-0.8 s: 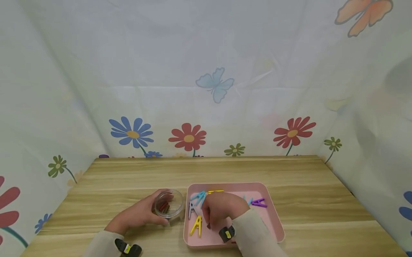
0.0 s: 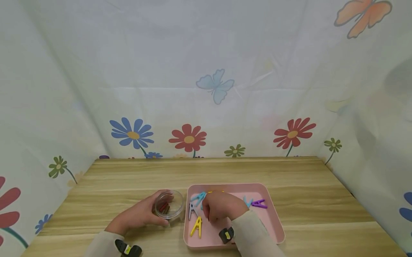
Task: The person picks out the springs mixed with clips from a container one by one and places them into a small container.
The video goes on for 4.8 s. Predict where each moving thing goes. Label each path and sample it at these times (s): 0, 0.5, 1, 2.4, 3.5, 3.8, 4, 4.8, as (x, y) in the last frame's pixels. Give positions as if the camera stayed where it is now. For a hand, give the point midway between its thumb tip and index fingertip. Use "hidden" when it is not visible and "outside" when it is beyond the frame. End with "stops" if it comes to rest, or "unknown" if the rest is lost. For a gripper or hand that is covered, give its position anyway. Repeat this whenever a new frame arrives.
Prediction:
dark red coil spring: hidden hidden hidden (202, 201) (197, 199) (194, 198) (192, 198) (186, 198)
right hand: (207, 216) (207, 215) (206, 213) (196, 205) (188, 200) (186, 198) (185, 199) (178, 199)

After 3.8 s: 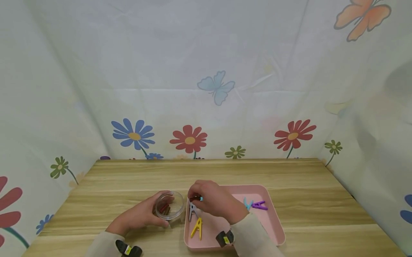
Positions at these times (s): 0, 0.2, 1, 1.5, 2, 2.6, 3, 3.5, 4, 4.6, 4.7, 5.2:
dark red coil spring: (195, 198) (193, 198) (186, 198) (182, 200) (177, 205) stops
right hand: (187, 199) (185, 199) (179, 200) (176, 201) (175, 201) (176, 201) (177, 202) (178, 202) (185, 204) (194, 203) (195, 204) (198, 211)

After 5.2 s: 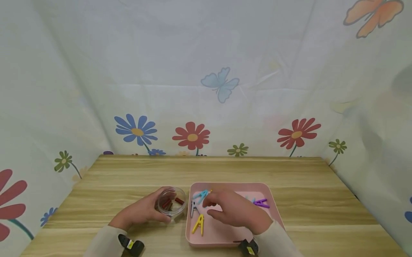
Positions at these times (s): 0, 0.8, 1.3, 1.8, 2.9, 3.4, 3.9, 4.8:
right hand: (200, 208) (201, 217) (202, 224) (205, 229) (210, 238) (211, 239) (217, 237) (225, 238)

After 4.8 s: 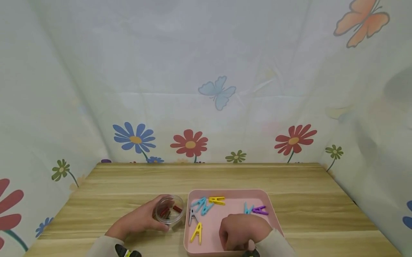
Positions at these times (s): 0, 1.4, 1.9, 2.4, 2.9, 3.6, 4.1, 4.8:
dark red coil spring: hidden hidden hidden hidden hidden hidden (223, 221) (218, 214)
right hand: (224, 246) (224, 238) (225, 239) (224, 241) (221, 233) (223, 231) (217, 226) (208, 218)

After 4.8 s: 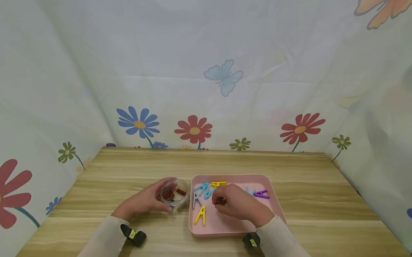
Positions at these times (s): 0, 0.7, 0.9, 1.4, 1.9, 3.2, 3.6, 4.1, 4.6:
dark red coil spring: (221, 201) (215, 199) (214, 199) (211, 196) (207, 194) (195, 188) (191, 184) (188, 185) (188, 186)
right hand: (211, 204) (207, 201) (206, 200) (202, 197) (198, 196) (186, 188) (186, 181) stops

